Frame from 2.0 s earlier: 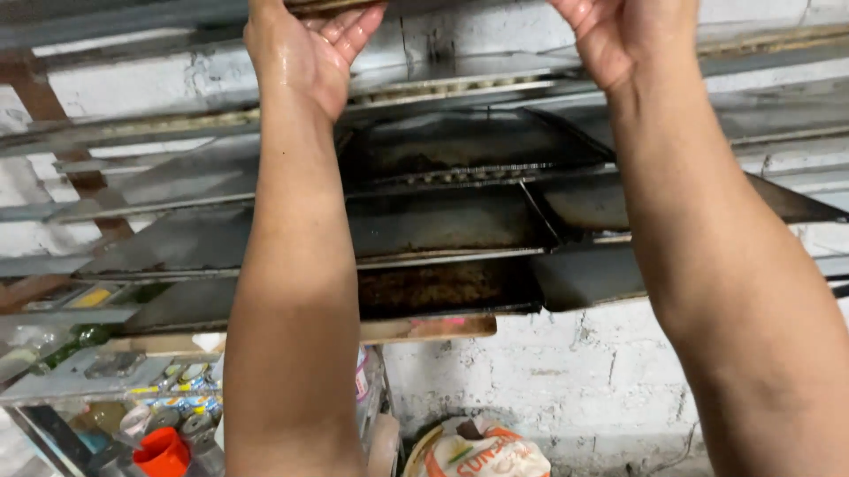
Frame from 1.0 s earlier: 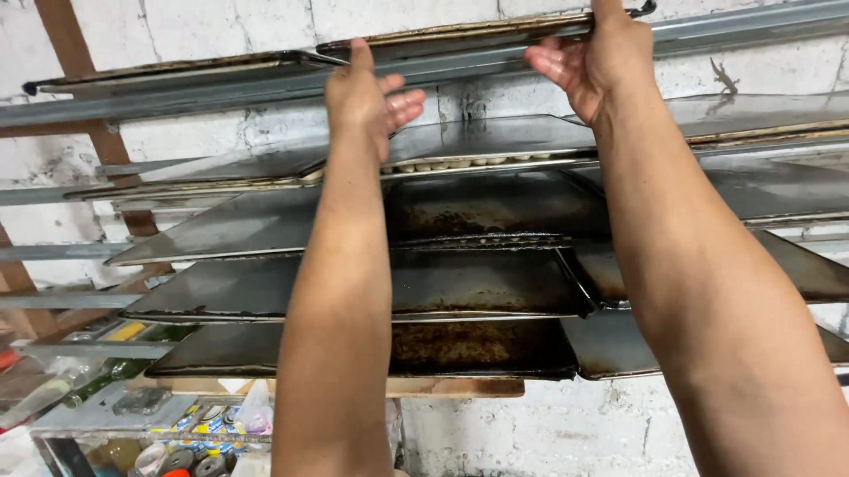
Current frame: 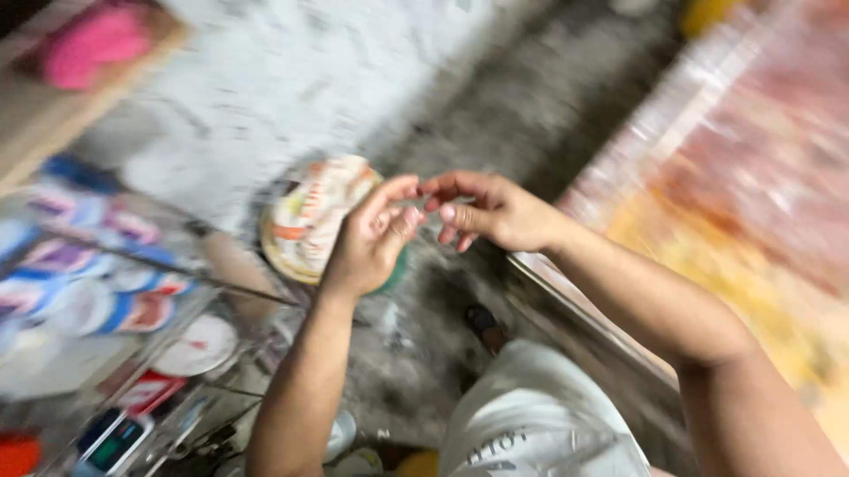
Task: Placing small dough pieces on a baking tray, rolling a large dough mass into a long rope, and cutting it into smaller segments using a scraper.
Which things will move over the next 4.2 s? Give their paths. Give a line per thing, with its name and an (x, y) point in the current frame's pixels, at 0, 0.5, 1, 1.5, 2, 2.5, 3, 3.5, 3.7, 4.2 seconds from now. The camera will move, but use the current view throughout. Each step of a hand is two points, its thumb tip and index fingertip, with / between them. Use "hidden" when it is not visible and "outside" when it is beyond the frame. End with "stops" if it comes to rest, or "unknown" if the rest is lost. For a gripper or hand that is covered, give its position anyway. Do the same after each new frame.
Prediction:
left hand: (414, 216)/(414, 184) (798, 398)/(811, 385) outside outside outside outside unknown
right hand: (440, 218)/(422, 201) (826, 425)/(811, 400) outside outside outside outside unknown

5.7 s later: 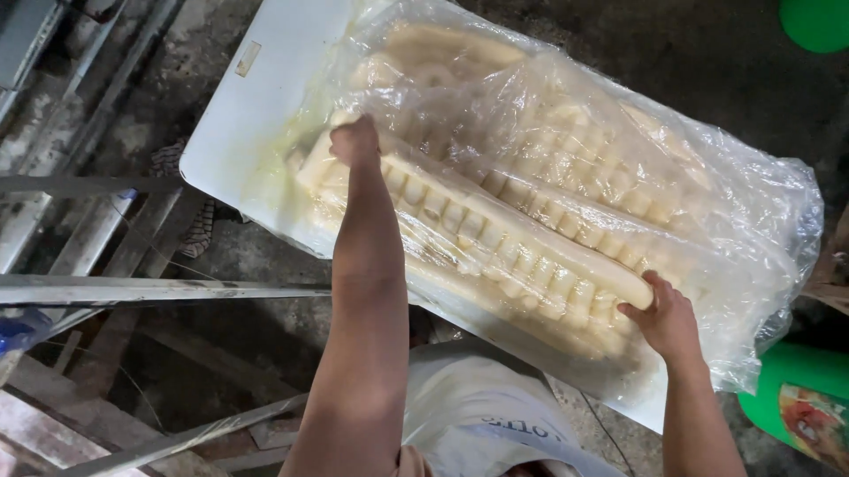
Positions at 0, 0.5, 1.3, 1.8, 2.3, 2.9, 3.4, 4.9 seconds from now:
long dough rope: (504, 216) (492, 223) outside outside outside outside outside outside
left hand: (362, 113)/(350, 129) (335, 201)/(316, 191) outside outside outside outside outside outside
right hand: (621, 307)/(646, 276) (641, 310)/(637, 280) outside outside outside outside outside outside

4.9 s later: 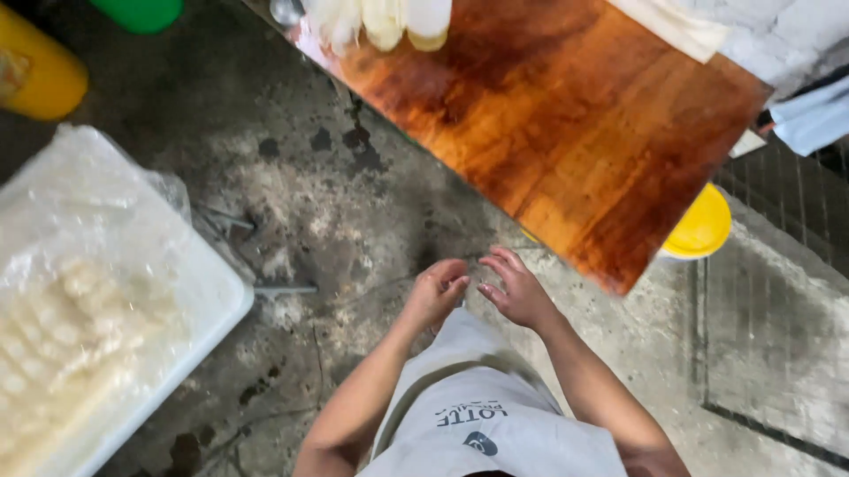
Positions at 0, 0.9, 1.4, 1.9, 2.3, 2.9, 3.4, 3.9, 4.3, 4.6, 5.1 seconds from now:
plastic measuring jug of oil: (428, 21) outside (444, 11) (563, 227) outside outside hidden outside outside outside outside
left hand: (468, 278)/(464, 267) (407, 2)/(391, 11) (421, 31)/(412, 49) (530, 212)/(517, 222) outside outside outside outside outside outside outside
right hand: (480, 289)/(480, 262) (432, 43)/(446, 29) (460, 84)/(483, 74) (505, 273)/(548, 258) outside outside outside outside outside outside outside

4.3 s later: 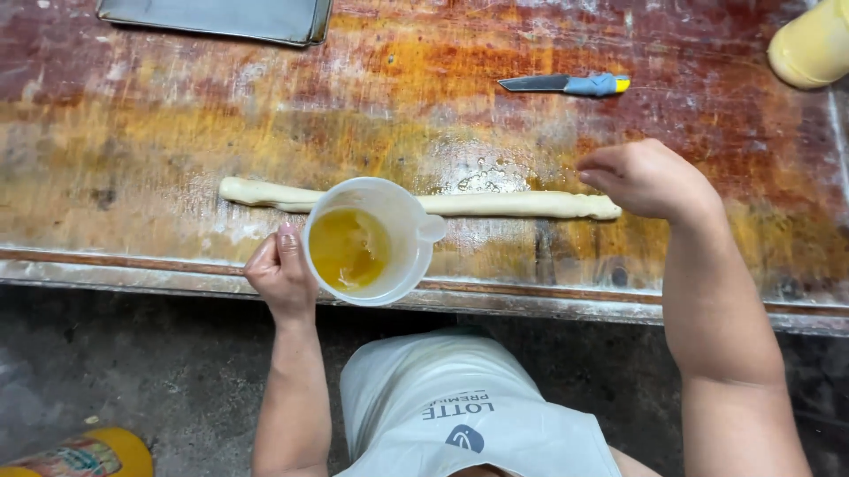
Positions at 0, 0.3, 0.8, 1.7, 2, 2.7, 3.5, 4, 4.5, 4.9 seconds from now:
long dough rope: (431, 204) (431, 204) (431, 204) (398, 201) (415, 202) (404, 203) (413, 209) (419, 211) (320, 193) (375, 211)
plastic measuring jug of oil: (367, 241) (367, 233) (143, 250) (275, 28) (359, 20) (353, 31) stops
left hand: (285, 226)/(298, 265) (289, 224)/(304, 252) (65, 260)/(97, 285) (232, 28)/(244, 44) (313, 32)/(333, 43) (248, 179)/(239, 175) (233, 177)/(221, 198) (247, 166)/(222, 179) (101, 133)/(53, 138) (163, 164)/(128, 170)
right hand: (576, 177)/(574, 169) (322, 249)/(326, 248) (128, 224)/(154, 236) (384, 215)/(385, 204) (425, 203)/(423, 197) (329, 217)/(332, 191) (497, 227)/(503, 196) (495, 228)/(498, 210) (447, 227)/(450, 202) (317, 230)/(324, 194)

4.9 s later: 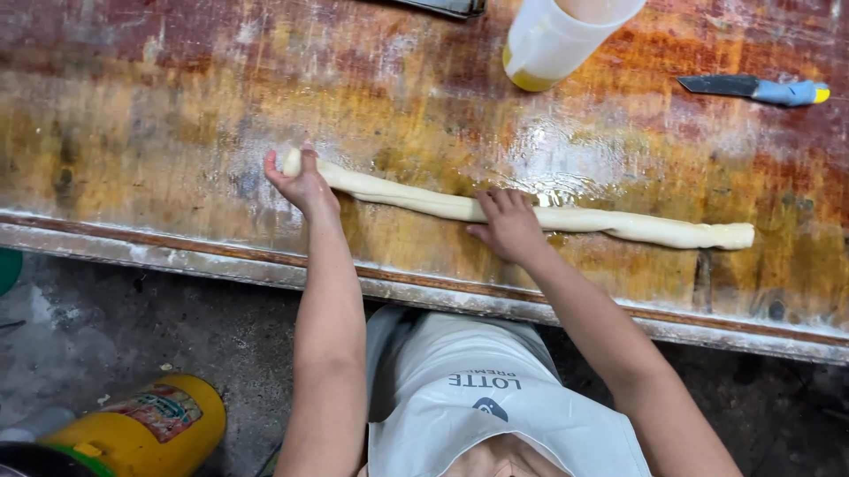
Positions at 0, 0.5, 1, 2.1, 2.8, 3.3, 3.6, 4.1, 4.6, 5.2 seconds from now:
long dough rope: (537, 219) (513, 218) (513, 218) (513, 218) (482, 209) (547, 216) (535, 215) (485, 212) (437, 208) (410, 204)
left hand: (314, 149)/(277, 153) (483, 152)/(456, 117) (400, 118)/(378, 97) (356, 161)/(369, 151) (330, 160)/(304, 165) (341, 145)/(316, 145) (304, 131)/(288, 139) (241, 141)/(214, 145) (190, 145)/(164, 148) (167, 138)/(133, 138)
right hand: (471, 232)/(480, 194) (572, 181)/(592, 144) (484, 155)/(477, 143) (364, 149)/(360, 156) (463, 218)/(468, 192) (475, 224)/(480, 196) (470, 224)/(474, 196) (423, 216)/(423, 194) (361, 213)/(360, 189) (273, 200)/(277, 176)

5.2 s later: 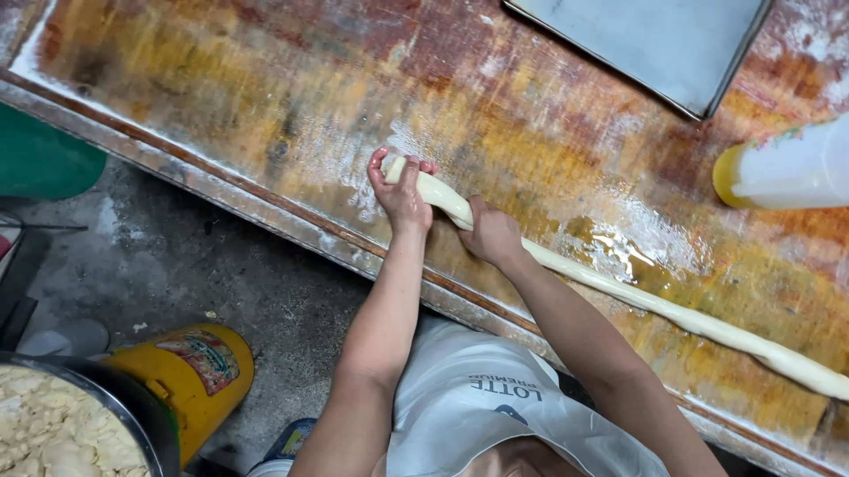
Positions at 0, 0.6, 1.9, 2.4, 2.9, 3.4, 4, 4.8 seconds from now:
long dough rope: (617, 288) (572, 262) (614, 279) (635, 292) (611, 280) (703, 316) (680, 311) (833, 388)
left hand: (417, 158)/(384, 148) (381, 149)/(350, 140) (357, 144)/(338, 134) (665, 264)/(665, 259) (751, 377)/(745, 366) (779, 343)/(771, 338) (807, 351)/(792, 345) outside
right hand: (464, 232)/(472, 210) (399, 196)/(405, 178) (479, 238)/(496, 218) (672, 326)/(687, 308) (746, 353)/(744, 333) (810, 393)/(786, 364) (840, 405)/(819, 384) outside

